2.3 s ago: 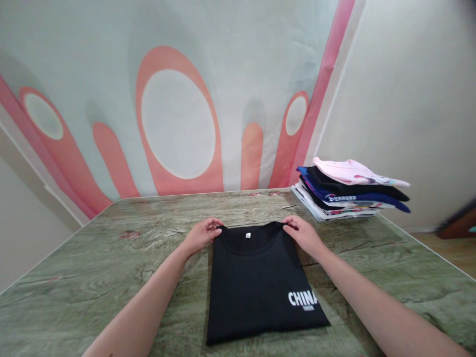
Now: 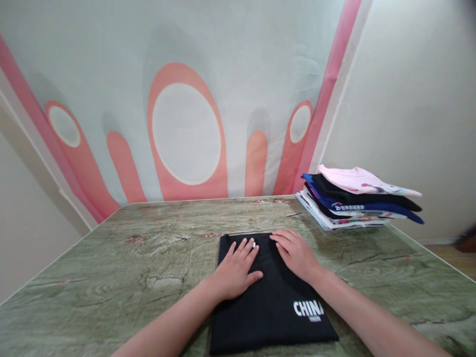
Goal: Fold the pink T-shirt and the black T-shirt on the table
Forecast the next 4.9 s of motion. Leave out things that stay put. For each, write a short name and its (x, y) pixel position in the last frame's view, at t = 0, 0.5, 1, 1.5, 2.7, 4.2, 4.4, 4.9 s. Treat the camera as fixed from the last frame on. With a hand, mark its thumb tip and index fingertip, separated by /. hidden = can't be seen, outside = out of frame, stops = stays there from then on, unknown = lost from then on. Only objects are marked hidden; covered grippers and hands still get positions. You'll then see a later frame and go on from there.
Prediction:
right hand: (280, 246)/(269, 240) (278, 247)/(268, 244) (287, 236)/(280, 230) (286, 237)/(282, 233) (252, 234)/(252, 237) (267, 221)/(264, 221) (277, 239)/(268, 231) (283, 304)/(271, 273)

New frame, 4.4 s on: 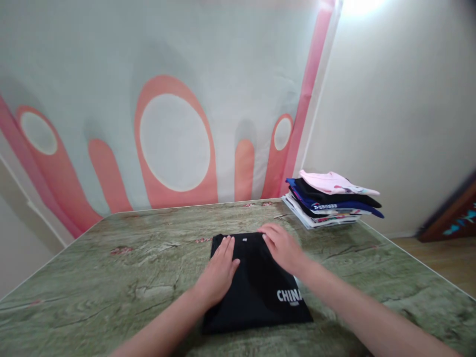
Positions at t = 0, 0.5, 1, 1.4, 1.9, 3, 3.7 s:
black T-shirt with white CHINA print: (251, 281) (256, 296) (252, 291) (251, 291) (251, 290) (254, 288) (253, 286)
left hand: (238, 263)/(238, 241) (244, 302)/(246, 269) (252, 261)/(256, 251) (240, 246)/(241, 231) (241, 244)/(245, 242) (254, 239)/(255, 239) (265, 244)/(260, 248)
right hand: (265, 240)/(257, 233) (272, 299)/(261, 271) (265, 251)/(256, 247) (266, 250)/(257, 239) (272, 244)/(264, 235) (274, 244)/(266, 236) (280, 240)/(272, 236)

